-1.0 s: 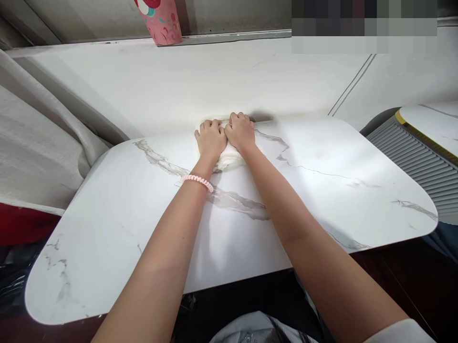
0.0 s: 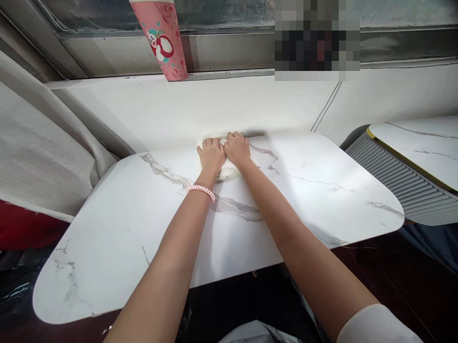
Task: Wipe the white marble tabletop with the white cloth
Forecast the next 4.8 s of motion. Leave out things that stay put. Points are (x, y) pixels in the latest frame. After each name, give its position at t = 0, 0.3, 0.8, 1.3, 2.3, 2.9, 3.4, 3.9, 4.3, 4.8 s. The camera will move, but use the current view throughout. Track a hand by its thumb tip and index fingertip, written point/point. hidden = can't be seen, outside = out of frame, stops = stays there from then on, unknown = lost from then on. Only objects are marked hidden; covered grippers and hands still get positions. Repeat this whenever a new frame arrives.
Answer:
white cloth: (223, 157) (227, 163) (236, 184) (242, 202) (250, 158) (252, 153) (261, 169) (274, 195) (276, 202) (274, 176)
left hand: (219, 144)/(222, 142) (221, 150)/(224, 147) (230, 170)/(233, 165) (238, 188)/(239, 181) (246, 146)/(247, 142) (248, 140)/(248, 139) (258, 158)/(259, 153) (272, 185)/(271, 178) (276, 192)/(275, 182) (272, 165)/(273, 156)
right hand: (229, 142)/(226, 142) (232, 148)/(229, 148) (242, 167)/(238, 167) (252, 184)/(246, 182) (253, 137)/(252, 143) (256, 138)/(252, 139) (268, 154)/(263, 154) (285, 180)/(278, 178) (287, 181)/(280, 179) (278, 154)/(275, 159)

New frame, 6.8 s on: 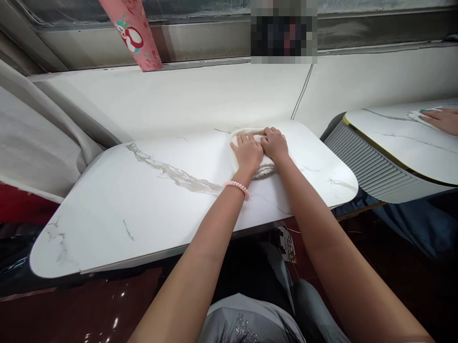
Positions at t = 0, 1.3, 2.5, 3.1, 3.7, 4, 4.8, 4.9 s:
white cloth: (258, 152) (272, 174) (276, 134) (280, 144) (288, 170) (295, 176) (295, 159) (294, 154)
left hand: (253, 141)/(251, 136) (271, 160)/(267, 152) (273, 121)/(273, 119) (278, 132)/(275, 129) (291, 156)/(282, 148) (299, 165)/(290, 158) (297, 147)/(293, 143) (295, 142)/(292, 139)
right hand: (264, 138)/(260, 139) (282, 155)/(277, 157) (281, 114)/(278, 122) (287, 129)/(282, 131) (300, 152)/(294, 152) (309, 158)/(302, 160) (306, 139)/(303, 142) (304, 135)/(302, 138)

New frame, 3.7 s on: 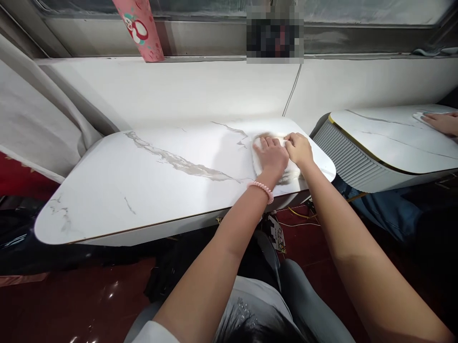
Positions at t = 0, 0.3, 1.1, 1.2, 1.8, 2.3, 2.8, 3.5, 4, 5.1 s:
white cloth: (278, 159) (283, 164) (284, 150) (284, 146) (283, 132) (285, 133) (296, 150) (276, 167) (246, 153) (237, 134)
left hand: (279, 146)/(273, 139) (286, 153)/(280, 148) (286, 138)/(283, 136) (284, 134)/(282, 133) (284, 121)/(281, 116) (285, 122)/(283, 120) (300, 139)/(294, 135) (276, 156)/(273, 150) (245, 139)/(244, 134) (234, 122)/(234, 119)
right hand: (288, 143)/(283, 144) (295, 148)/(290, 150) (294, 133)/(292, 135) (293, 129)/(291, 131) (290, 116)/(287, 119) (293, 117)/(289, 120) (307, 136)/(305, 136) (287, 151)/(281, 151) (256, 134)/(252, 135) (245, 119)/(242, 121)

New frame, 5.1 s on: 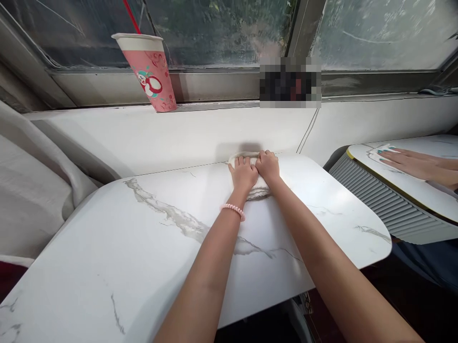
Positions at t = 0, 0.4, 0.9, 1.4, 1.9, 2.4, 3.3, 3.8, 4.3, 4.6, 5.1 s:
white cloth: (253, 176) (257, 195) (252, 223) (238, 224) (216, 194) (216, 178) (219, 214) (208, 257) (200, 230) (190, 205) (182, 189)
left hand: (250, 165)/(249, 160) (254, 183)/(252, 175) (250, 211)/(247, 200) (235, 204)/(231, 198) (212, 176)/(211, 173) (212, 160)/(210, 158) (213, 194)/(211, 190) (202, 236)/(202, 228) (186, 215)/(189, 208) (178, 192)/(180, 189) (168, 174)/(171, 170)
right hand: (262, 160)/(257, 162) (266, 176)/(260, 177) (263, 200)/(256, 198) (247, 197)/(242, 201) (224, 172)/(220, 174) (222, 158)/(218, 159) (224, 191)/(221, 193) (217, 229)/(215, 226) (201, 205)/(202, 203) (188, 181)/(192, 183) (178, 163)/(184, 167)

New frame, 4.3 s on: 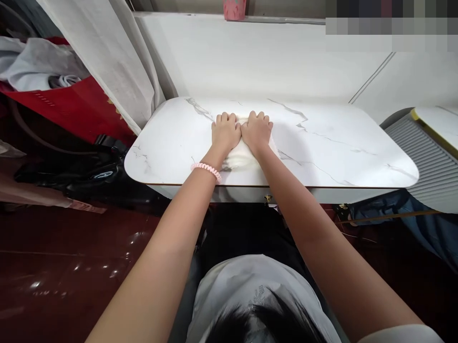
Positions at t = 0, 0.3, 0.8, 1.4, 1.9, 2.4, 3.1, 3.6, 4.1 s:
white cloth: (242, 144) (233, 129) (226, 117) (223, 113) (219, 131) (213, 155) (188, 145) (190, 121) (192, 108)
left hand: (237, 124)/(238, 123) (228, 111)/(229, 111) (220, 97)/(221, 96) (217, 95)/(218, 95) (215, 113)/(217, 112) (208, 136)/(210, 133) (180, 126)/(184, 125) (184, 104)/(189, 104) unknown
right hand: (247, 122)/(247, 123) (237, 105)/(237, 111) (229, 89)/(230, 98) (229, 95)/(226, 96) (227, 114)/(225, 113) (217, 137)/(219, 133) (186, 134)/(189, 123) (188, 111)/(192, 101) (190, 99)/(197, 93)

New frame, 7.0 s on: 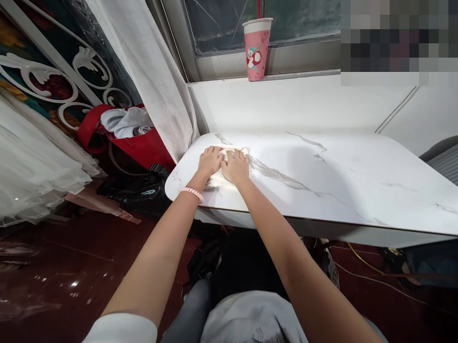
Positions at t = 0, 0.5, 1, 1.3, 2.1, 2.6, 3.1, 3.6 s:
white cloth: (224, 168) (235, 150) (236, 142) (237, 143) (251, 169) (272, 178) (277, 163) (276, 145)
left hand: (220, 156)/(222, 151) (231, 137)/(233, 135) (233, 130)/(235, 129) (234, 131)/(236, 130) (247, 155)/(248, 151) (267, 162)/(266, 158) (276, 143)/(275, 146) (272, 131)/(273, 129)
right hand: (224, 162)/(227, 154) (237, 141)/(238, 137) (239, 133)/(239, 129) (239, 134)/(240, 130) (255, 161)/(254, 152) (278, 167)/(273, 159) (280, 151)/(278, 145) (279, 135)/(278, 130)

